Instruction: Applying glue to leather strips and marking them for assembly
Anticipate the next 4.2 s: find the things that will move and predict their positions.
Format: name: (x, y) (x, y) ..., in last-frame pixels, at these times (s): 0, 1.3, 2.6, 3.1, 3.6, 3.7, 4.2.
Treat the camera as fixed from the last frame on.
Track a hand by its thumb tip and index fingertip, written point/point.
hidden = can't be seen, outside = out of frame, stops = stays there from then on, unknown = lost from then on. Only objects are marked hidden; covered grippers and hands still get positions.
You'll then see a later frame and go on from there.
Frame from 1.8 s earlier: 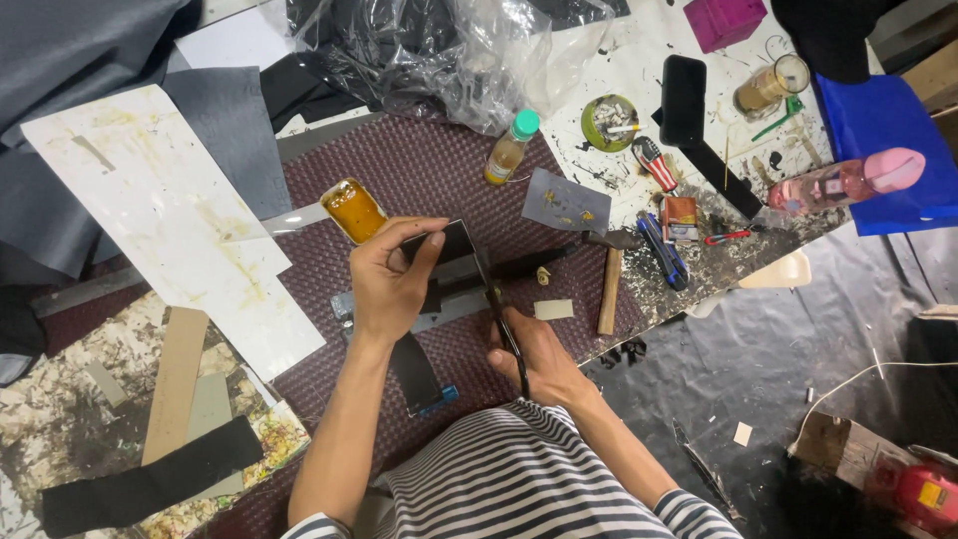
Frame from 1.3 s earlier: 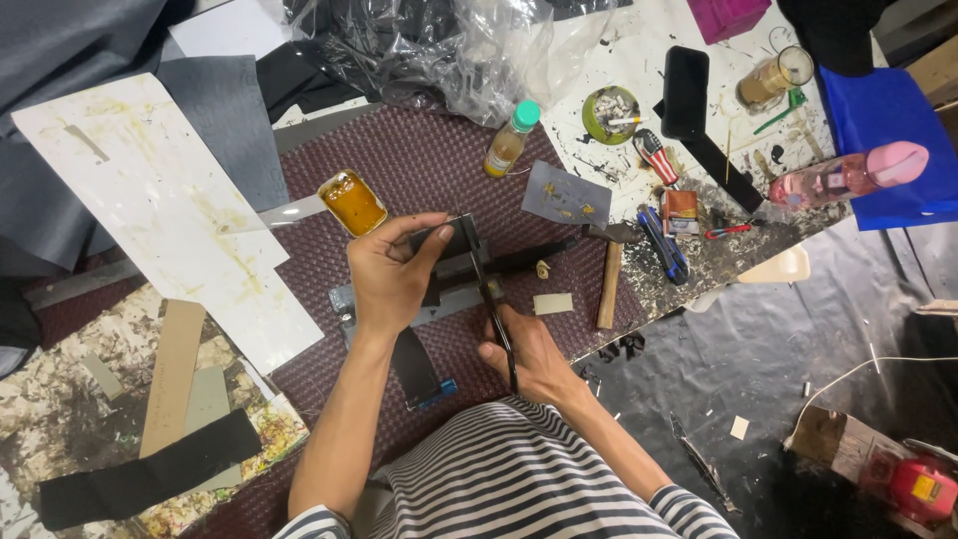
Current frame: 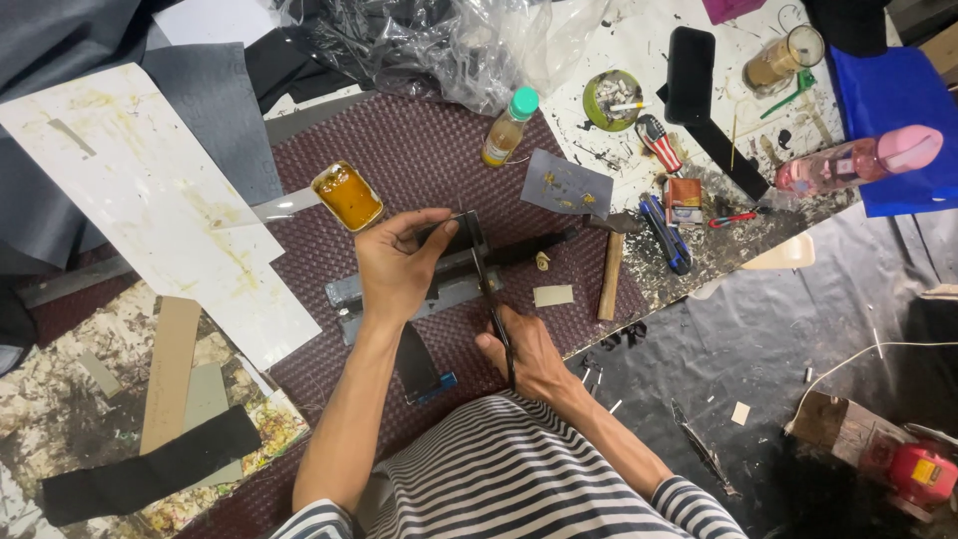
black-handled scissors: (491, 299) (584, 273) (533, 289) stops
small dark gray square scrap: (446, 235) (440, 146) stops
small white glue spreader: hidden (515, 216) (393, 353) (391, 396) (401, 342) (376, 313) (348, 207)
black leather strip: (415, 359) (415, 359) (394, 355) (356, 375) (336, 408) (352, 382) (353, 369)
left hand: (453, 223)/(449, 211) (518, 225)/(514, 205) (375, 347)/(369, 339) (352, 334)/(327, 317) (326, 420)/(270, 432) (339, 403)/(306, 398) (350, 334)/(312, 318)
right hand: (478, 334)/(492, 339) (558, 304)/(576, 313) (398, 349)/(397, 342) (388, 384)/(383, 379) (392, 336)/(395, 331) (375, 309)/(367, 303) (354, 208)/(348, 202)

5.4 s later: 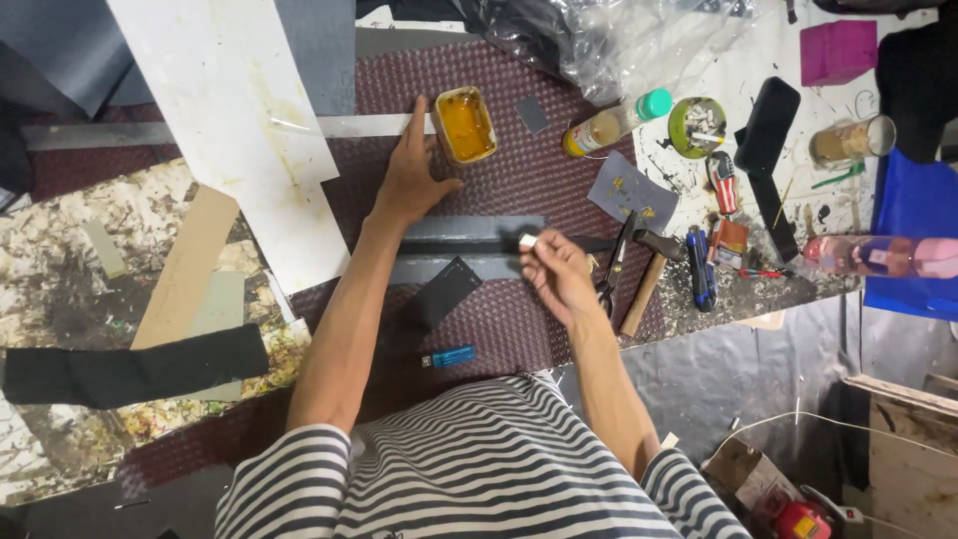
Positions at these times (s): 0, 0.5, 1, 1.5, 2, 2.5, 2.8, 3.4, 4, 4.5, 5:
small white glue spreader: (528, 241) (470, 289) (491, 316) (497, 238) (481, 231) (477, 207) (462, 207) (466, 205) (462, 195) (477, 181) (444, 211)
black leather strip: (430, 304) (430, 304) (430, 304) (437, 298) (443, 243) (450, 230) (451, 239) (449, 222) (445, 222) (448, 224) (436, 219)
gray leather panel with black zipper: (464, 247) (466, 248) (499, 219) (504, 241) stops
left hand: (462, 181)/(417, 103) (428, 242)/(427, 216) (477, 223)/(489, 210) (437, 259)/(441, 227) (445, 236)/(449, 209) (431, 219)/(436, 186) (431, 226)/(445, 185) (426, 219)/(413, 177) (422, 223)/(369, 168) (415, 226)/(365, 170) (412, 221)/(358, 164)
right hand: (541, 245)/(538, 243) (480, 290)/(482, 285) (500, 311)/(500, 307) (509, 237)/(505, 232) (501, 236)/(498, 231) (492, 211)/(496, 201) (475, 210)/(487, 193) (469, 207)/(515, 192) (463, 198)/(508, 188) (483, 184)/(526, 174) (450, 215)/(496, 194)

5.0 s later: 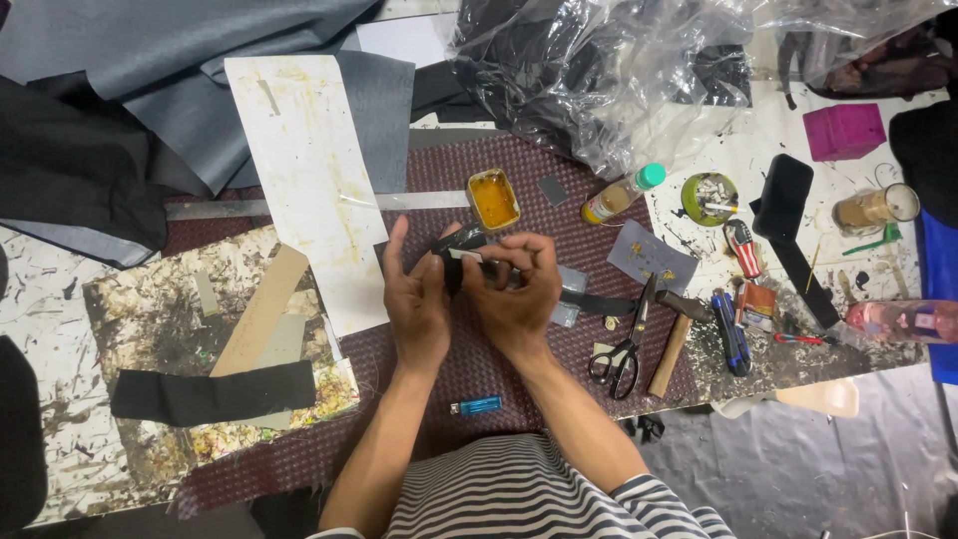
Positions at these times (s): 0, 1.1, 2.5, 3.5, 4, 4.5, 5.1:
small white glue spreader: (464, 255) (468, 246) (485, 243) (482, 299) (441, 256) (570, 295) (560, 330)
black leather strip: (455, 258) (455, 261) (457, 265) (470, 266) (424, 298) (549, 271) (536, 312)
glue-stained white cardboard sheet: (310, 190) (310, 190) (310, 190) (310, 190) (310, 190) (312, 174) (406, 267)
left hand: (437, 260)/(400, 218) (442, 259)/(400, 215) (429, 262)/(383, 219) (424, 254)/(414, 213) (396, 327)/(400, 312) (371, 330)/(373, 290) (459, 407)/(459, 376)
right hand: (469, 258)/(506, 241) (470, 247)/(504, 231) (492, 243)/(531, 217) (482, 300)/(500, 262) (443, 258)/(457, 229) (575, 295)/(596, 260) (565, 331)/(582, 297)

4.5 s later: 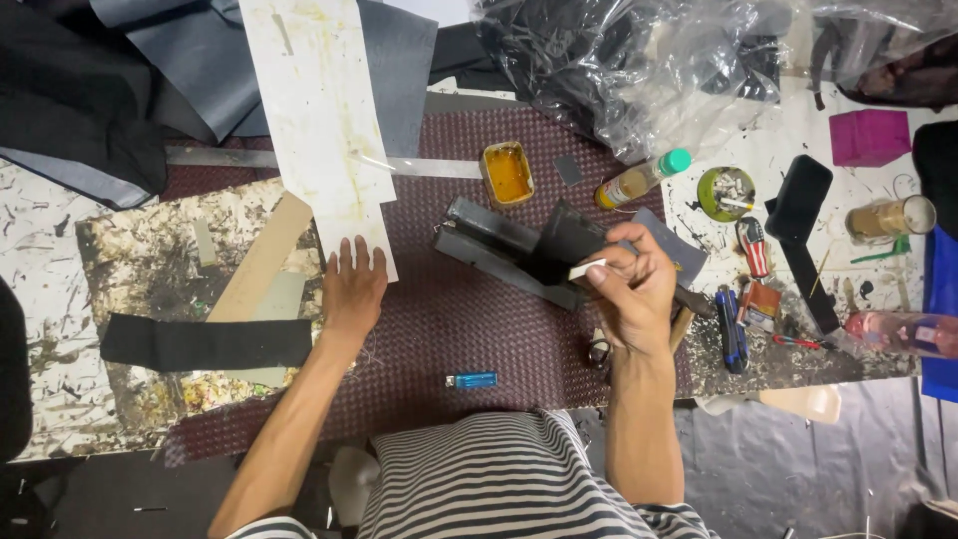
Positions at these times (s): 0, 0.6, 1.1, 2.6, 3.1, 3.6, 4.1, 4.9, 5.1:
small white glue spreader: (584, 269) (570, 305) (438, 239) (412, 188) (489, 156) (499, 177) (519, 188) (392, 205) (373, 197)
black leather strip: (563, 244) (546, 284) (455, 287) (418, 227) (410, 245) (412, 268) stops
glue-stained white cardboard sheet: (320, 126) (412, 233) (404, 239) (412, 227) stops
left hand: (371, 294)/(376, 253) (456, 377)/(458, 347) (455, 337)/(449, 326) (445, 281)/(431, 261) (427, 281)/(414, 274) (420, 320)/(395, 303) (429, 313)/(416, 300) (348, 189)/(339, 179) (357, 191)/(348, 182)
right hand: (589, 270)/(614, 236) (575, 306)/(595, 272) (438, 239)/(455, 205) (415, 188)/(430, 151) (487, 161)/(495, 146) (506, 182)/(507, 173) (523, 192)/(530, 184) (395, 203)/(395, 194) (373, 197)/(374, 185)

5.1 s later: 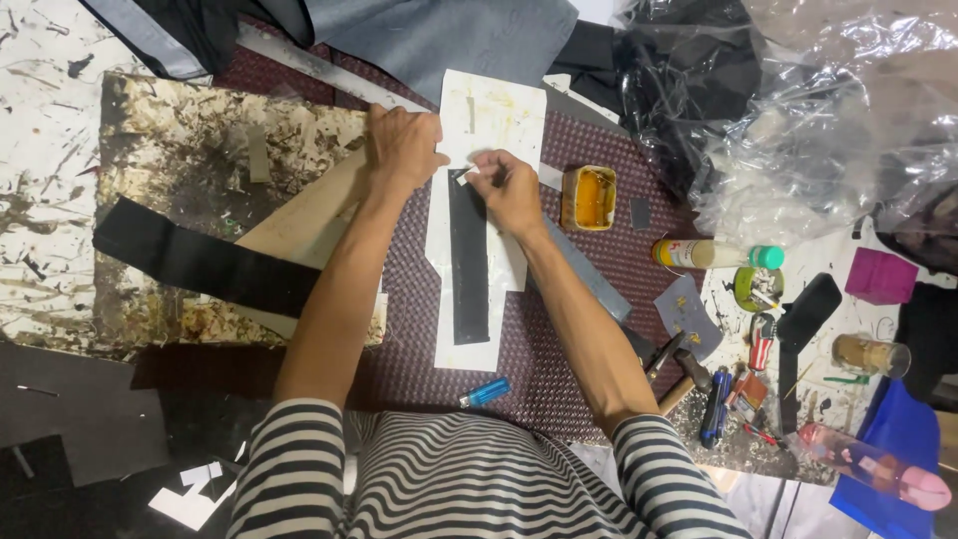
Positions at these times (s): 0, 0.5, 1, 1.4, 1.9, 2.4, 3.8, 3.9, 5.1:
small white glue spreader: (465, 175) (458, 168) (457, 168) (456, 174) (460, 211) (459, 203) (550, 273) (522, 253) (468, 232)
right hand: (467, 176)/(472, 164) (461, 169)/(464, 157) (463, 167)/(465, 158) (460, 176)/(463, 169) (462, 205)/(463, 200) (461, 204)/(460, 199) (557, 274)/(556, 266) (520, 262)/(527, 247) (470, 232)/(492, 214)

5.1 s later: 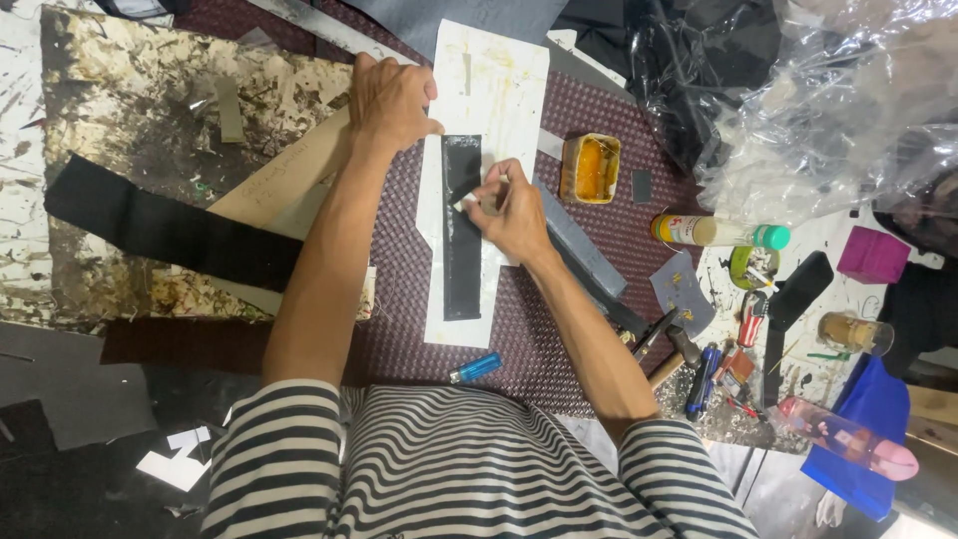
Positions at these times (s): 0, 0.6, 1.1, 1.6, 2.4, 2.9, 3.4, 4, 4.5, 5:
small white glue spreader: (463, 204) (452, 216) (451, 234) (595, 172) (560, 238) (456, 259) (458, 300) (455, 249) (455, 283) (452, 252)
right hand: (465, 204)/(488, 186) (454, 219)/(469, 198) (455, 235)/(470, 222) (590, 177)/(619, 169) (564, 243)/(588, 228) (458, 261)/(477, 241) (462, 297)/(472, 285) (457, 248)/(477, 233) (460, 281)/(470, 270) (456, 253)/(470, 238)

